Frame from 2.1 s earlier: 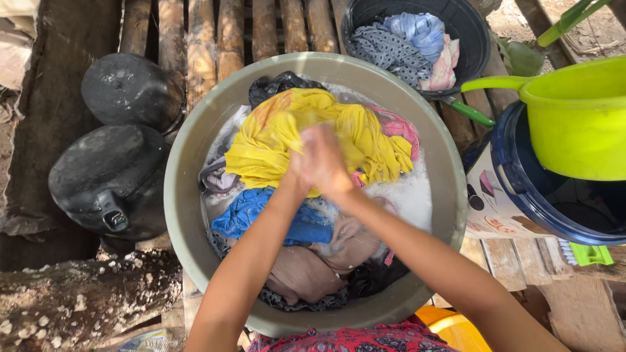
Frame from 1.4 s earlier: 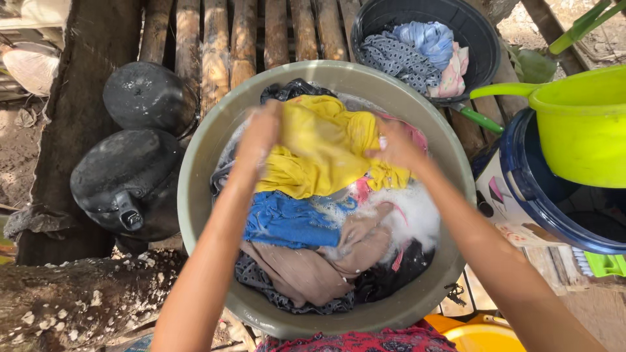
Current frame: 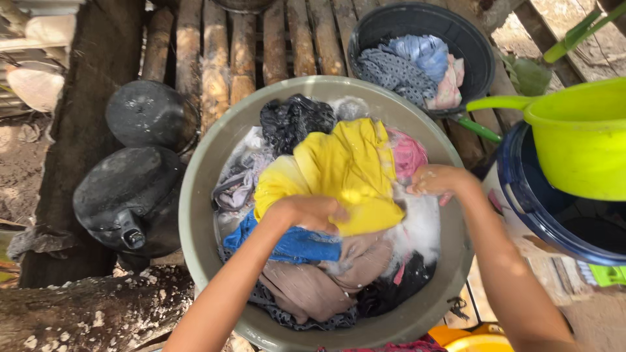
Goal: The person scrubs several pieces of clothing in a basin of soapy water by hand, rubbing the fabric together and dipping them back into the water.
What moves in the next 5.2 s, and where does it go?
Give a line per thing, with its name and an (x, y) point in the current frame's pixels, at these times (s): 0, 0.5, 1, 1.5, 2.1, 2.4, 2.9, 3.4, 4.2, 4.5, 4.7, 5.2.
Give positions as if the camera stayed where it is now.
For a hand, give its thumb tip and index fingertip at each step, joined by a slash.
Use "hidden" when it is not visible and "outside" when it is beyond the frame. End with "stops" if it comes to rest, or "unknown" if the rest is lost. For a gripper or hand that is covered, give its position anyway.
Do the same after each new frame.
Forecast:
yellow shirt: (333, 176) (338, 174) (331, 167) (330, 174) (335, 176) (335, 205) (336, 195) (342, 188) (333, 185) (320, 185) stops
pink soap bar: hidden (391, 145) hidden hidden hidden (387, 145) (402, 155) (419, 142) (372, 153) (352, 172) hidden hidden
left hand: (335, 234)/(351, 221) (348, 144)/(341, 147) (328, 152)/(347, 149) (328, 153)/(345, 148) (323, 134)/(334, 143) (335, 202)/(311, 202) (345, 159)/(344, 149) (320, 119)/(324, 115) (313, 99)/(322, 107) (335, 129)/(344, 139) (347, 139)/(359, 146) (336, 127)/(350, 132)
right hand: (407, 192)/(419, 195) (396, 126)/(388, 129) (335, 136)/(337, 144) (321, 157)/(324, 155) (376, 132)/(373, 111) (377, 131)/(377, 128) (391, 147)/(387, 141) (403, 109)/(404, 114) (353, 165)/(352, 155) (345, 184)/(346, 176) (324, 142)/(322, 141) (341, 158)/(341, 154)

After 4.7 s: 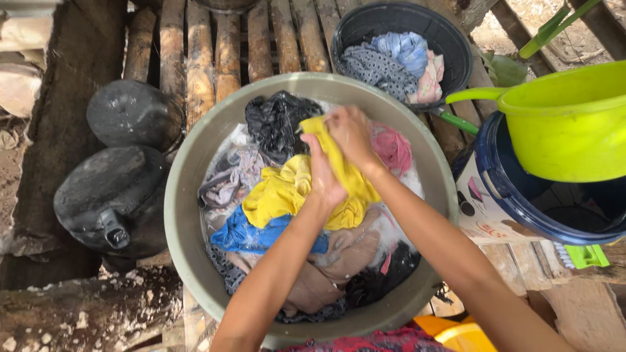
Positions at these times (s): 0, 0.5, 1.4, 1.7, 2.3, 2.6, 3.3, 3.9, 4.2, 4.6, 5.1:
yellow shirt: (313, 184) (315, 179) (306, 181) (311, 184) (309, 192) (314, 194) (307, 197) (320, 194) (358, 168) (325, 185) (322, 180)
pink soap bar: hidden hidden (331, 165) hidden hidden hidden hidden (363, 151) (426, 55) (366, 111) (318, 156)
left hand: (337, 133)/(349, 139) (326, 121)/(340, 125) (309, 148)/(341, 150) (348, 153)/(352, 144) (335, 142)/(352, 148) (337, 146)/(354, 143) (346, 158)/(356, 156) (345, 99)/(341, 98) (363, 159)/(370, 156) (321, 136)/(339, 133) (317, 127)/(330, 125)
right hand: (314, 135)/(312, 135) (331, 151)/(331, 147) (321, 169)/(329, 154) (348, 139)/(347, 147) (345, 212)/(351, 200) (334, 139)/(340, 131) (341, 159)/(345, 157) (358, 151)/(342, 142) (397, 80)/(399, 69) (338, 119)/(339, 121) (311, 144)/(322, 134)

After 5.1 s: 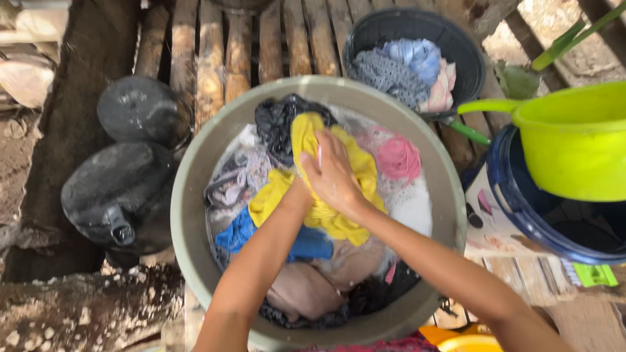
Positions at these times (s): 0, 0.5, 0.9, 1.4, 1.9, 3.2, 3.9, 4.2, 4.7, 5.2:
yellow shirt: (323, 181) (319, 186) (312, 190) (328, 166) (317, 171) (346, 155) (340, 143) (345, 128) (340, 146) (351, 139)
pink soap bar: (320, 156) (356, 151) (383, 147) (389, 128) hidden hidden (377, 149) (385, 128) (358, 182) hidden
left hand: (319, 128)/(332, 126) (331, 129)/(340, 129) (300, 112)/(300, 114) (321, 109)/(334, 112) (311, 123)/(326, 124) (299, 122)/(320, 122) (331, 133)/(317, 117) (342, 170)/(347, 168) (321, 161)/(330, 154) (307, 140)/(329, 135)
right hand: (313, 145)/(324, 135) (339, 109)/(338, 106) (373, 133)/(369, 133) (396, 114)/(399, 107) (331, 124)/(334, 119) (329, 141)/(333, 140) (362, 132)/(358, 129) (366, 123)/(364, 111) (355, 186)/(351, 187) (311, 153)/(311, 148)

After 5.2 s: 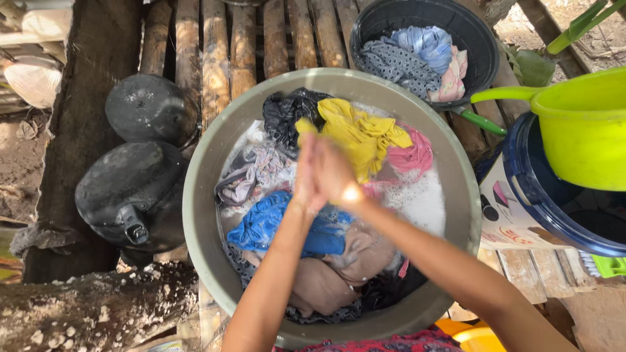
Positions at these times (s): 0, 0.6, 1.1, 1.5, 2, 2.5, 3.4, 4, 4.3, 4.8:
yellow shirt: (354, 137) (350, 142) (346, 144) (326, 157) (351, 152) (335, 168) (346, 154) (345, 152) (349, 167) (326, 163)
left hand: (310, 138)/(331, 133) (316, 143)/(333, 139) (349, 155)/(344, 144) (285, 119)/(300, 114) (341, 155)/(346, 149) (342, 159)/(322, 157) (364, 184)/(355, 171) (301, 123)/(323, 121) (328, 140)/(345, 136) (283, 111)/(318, 123)
right hand: (314, 152)/(314, 146) (332, 116)/(332, 116) (359, 133)/(341, 136) (323, 152)/(321, 149) (328, 148)/(337, 146) (368, 160)/(382, 156) (346, 91)/(361, 88) (337, 146)/(331, 117) (321, 161)/(332, 159) (354, 151)/(356, 140)

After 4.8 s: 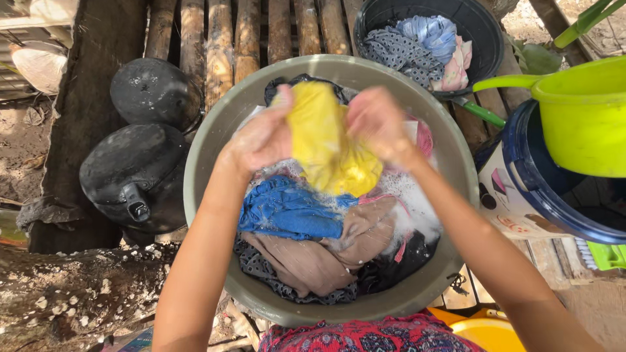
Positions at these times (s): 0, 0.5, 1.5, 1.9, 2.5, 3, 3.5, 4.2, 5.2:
yellow shirt: (328, 142) (313, 154) (326, 149) (349, 169) (344, 150) (307, 106) (334, 160) (296, 164) (307, 158)
left hand: (288, 89)/(321, 102) (308, 130)/(324, 130) (323, 119)/(334, 121) (346, 199)/(355, 187) (333, 166)/(346, 127) (281, 81)/(281, 55) (282, 137)/(274, 121) (346, 132)/(360, 128) (329, 79)/(324, 85)
right hand: (355, 132)/(357, 122) (378, 105)/(375, 103) (348, 140)/(347, 124) (394, 138)/(395, 125) (377, 137)/(365, 141) (369, 159)/(370, 149) (425, 122)/(424, 117) (349, 120)/(356, 110) (387, 141)/(389, 135)

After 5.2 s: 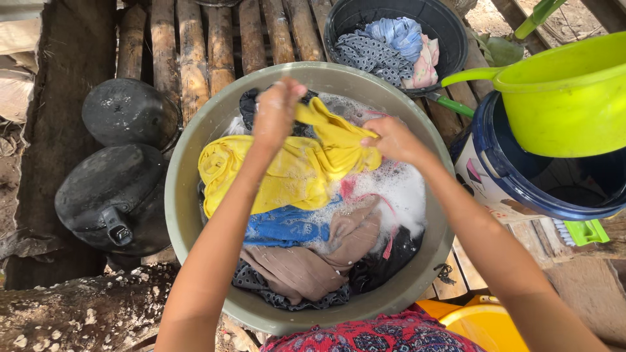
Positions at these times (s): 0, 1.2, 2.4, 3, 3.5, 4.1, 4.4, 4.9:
yellow shirt: (289, 164) (277, 175) (289, 170) (288, 155) (282, 163) (308, 118) (376, 89) (322, 164)
left hand: (302, 84)/(298, 91) (341, 129)/(351, 129) (337, 163)/(347, 166) (217, 107)/(228, 112) (350, 125)/(331, 121) (236, 36)/(272, 48) (274, 8)/(320, 12) (315, 104)/(308, 102)
right hand: (366, 141)/(368, 134) (329, 128)/(340, 135) (349, 170)/(344, 164) (440, 168)/(431, 162) (367, 104)/(353, 94) (409, 119)/(400, 91) outside (323, 147)/(316, 151)

